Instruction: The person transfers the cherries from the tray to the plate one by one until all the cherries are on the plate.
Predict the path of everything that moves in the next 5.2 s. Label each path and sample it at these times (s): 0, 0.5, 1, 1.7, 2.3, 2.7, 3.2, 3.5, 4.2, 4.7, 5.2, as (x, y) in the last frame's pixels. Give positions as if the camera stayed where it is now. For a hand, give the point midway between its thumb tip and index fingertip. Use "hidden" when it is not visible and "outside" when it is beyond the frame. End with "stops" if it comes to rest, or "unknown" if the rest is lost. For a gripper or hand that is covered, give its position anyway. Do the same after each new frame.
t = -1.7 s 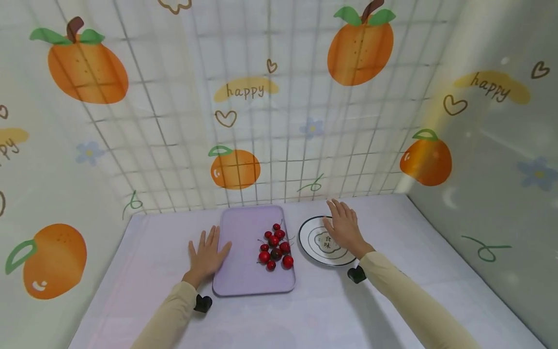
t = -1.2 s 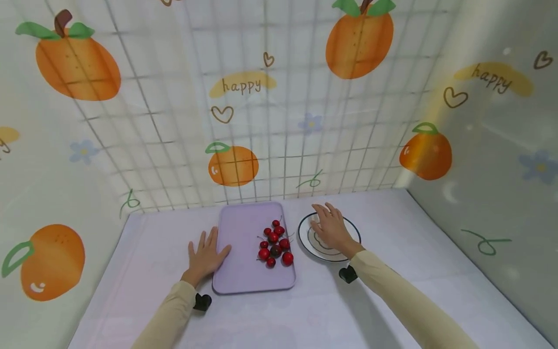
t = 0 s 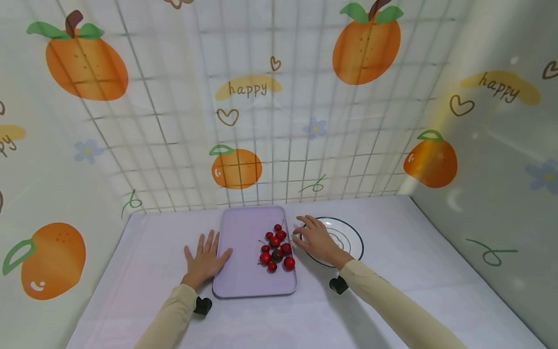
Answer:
red cherry: (282, 235) (282, 235) (281, 235) (283, 233) (285, 231) (295, 232) (310, 227) (315, 232) (320, 234) stops
right hand: (311, 235) (310, 240) (309, 238) (309, 236) (310, 230) (319, 224) (334, 219) (338, 223) (346, 227) (337, 222) (314, 228)

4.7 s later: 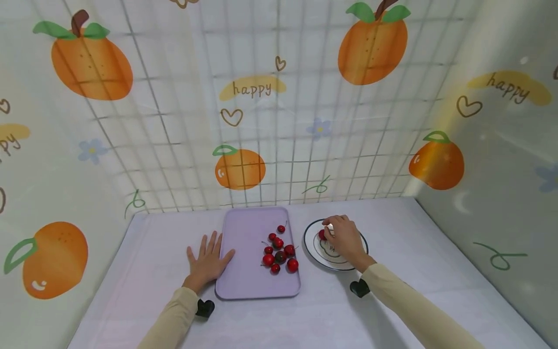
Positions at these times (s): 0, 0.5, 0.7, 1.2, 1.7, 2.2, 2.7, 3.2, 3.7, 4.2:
red cherry: (289, 250) (289, 250) (289, 250) (289, 250) (289, 250) (290, 249) (295, 242) (308, 235) (317, 235) (317, 236)
right hand: (341, 224) (318, 229) (312, 235) (309, 242) (308, 243) (306, 248) (310, 240) (323, 233) (332, 233) (333, 233)

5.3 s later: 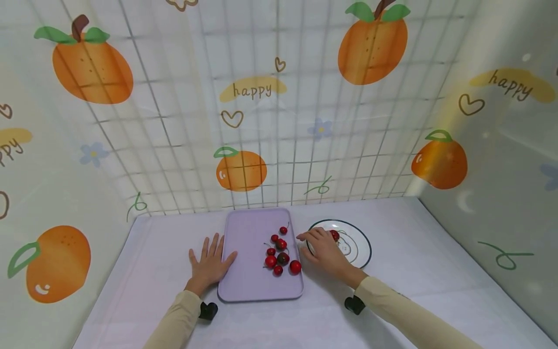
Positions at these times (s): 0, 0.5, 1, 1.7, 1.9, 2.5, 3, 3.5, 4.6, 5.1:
large red cherry: (295, 267) (295, 267) (294, 263) (299, 250) (304, 246) (314, 239) (319, 236) stops
right hand: (316, 241) (309, 252) (305, 259) (310, 249) (315, 245) (327, 236) (332, 233) (330, 232) (300, 247) (298, 253)

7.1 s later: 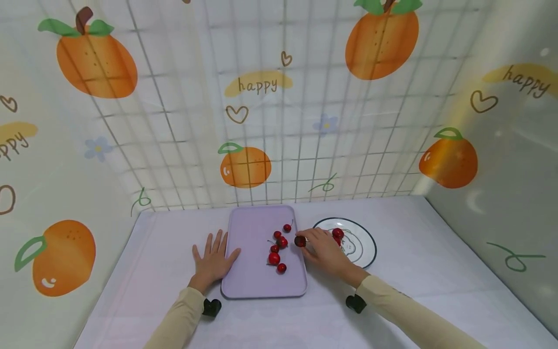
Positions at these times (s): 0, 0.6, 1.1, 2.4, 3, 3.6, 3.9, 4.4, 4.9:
dark red cherry: (300, 241) (317, 235) (321, 235) hidden (322, 237) stops
right hand: (316, 239) (332, 233) (336, 232) (312, 242) (302, 252) (302, 260) (301, 265) (303, 266) (301, 262)

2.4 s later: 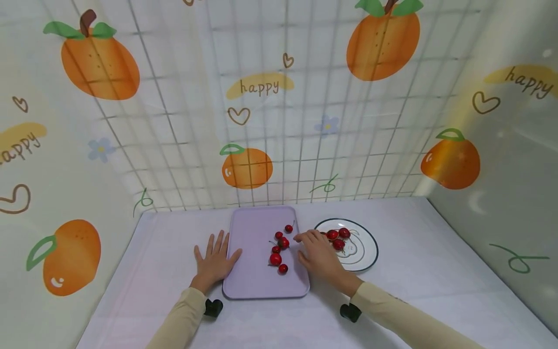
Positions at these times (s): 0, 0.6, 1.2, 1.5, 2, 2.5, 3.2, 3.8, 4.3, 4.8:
small red cherry: (282, 269) (282, 269) (282, 269) (283, 270) (282, 270) (283, 269) (284, 267) (296, 250) (308, 244) (314, 242)
right hand: (313, 243) (304, 253) (303, 261) (303, 266) (305, 267) (302, 263) (300, 264) (310, 250) (323, 242) (329, 240)

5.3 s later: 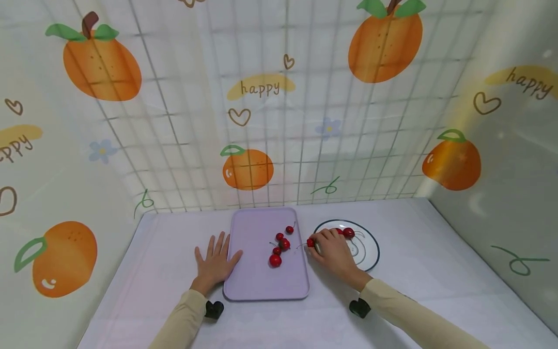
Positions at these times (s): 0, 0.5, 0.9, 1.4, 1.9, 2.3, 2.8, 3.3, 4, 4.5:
small red cherry: (310, 242) (313, 240) (317, 239) (323, 242) (324, 243) stops
right hand: (326, 241) (329, 238) (335, 238) (335, 237) (324, 238) (311, 243) (299, 248) (294, 255) stops

